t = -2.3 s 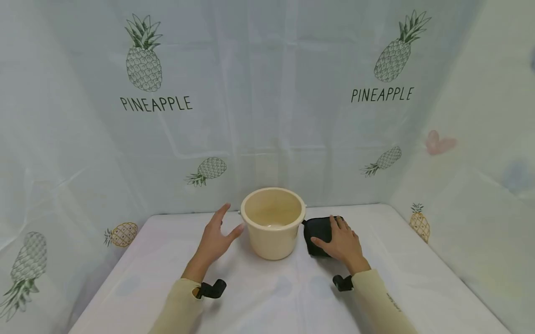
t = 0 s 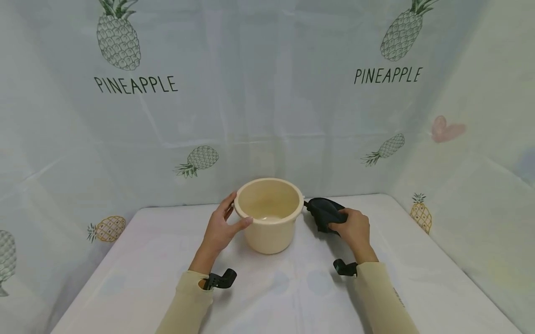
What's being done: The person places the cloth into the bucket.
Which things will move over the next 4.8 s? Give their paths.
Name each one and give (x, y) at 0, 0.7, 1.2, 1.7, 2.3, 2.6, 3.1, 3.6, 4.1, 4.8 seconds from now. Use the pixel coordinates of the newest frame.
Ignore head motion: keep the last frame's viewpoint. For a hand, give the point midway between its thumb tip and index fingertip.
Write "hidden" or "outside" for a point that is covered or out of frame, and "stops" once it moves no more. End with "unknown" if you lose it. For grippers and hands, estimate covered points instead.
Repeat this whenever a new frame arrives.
dark folded cloth: (326, 214) (334, 192) (341, 181) (341, 182) (334, 181) (328, 181) (316, 182) (305, 185) (289, 183) (267, 182)
right hand: (338, 221) (346, 199) (353, 189) (353, 189) (346, 189) (340, 189) (327, 191) (317, 194) (300, 191) (276, 190)

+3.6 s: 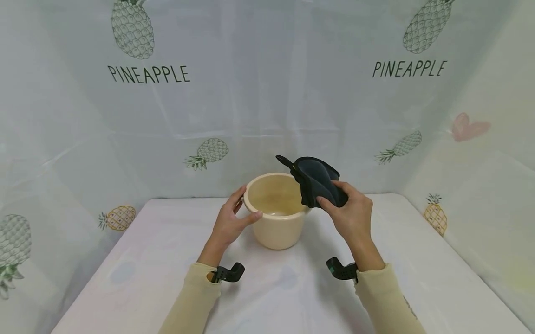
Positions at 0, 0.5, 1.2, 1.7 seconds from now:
dark folded cloth: (318, 182) (300, 179) (278, 178) (276, 208)
right hand: (329, 192) (312, 188) (287, 186) (293, 183)

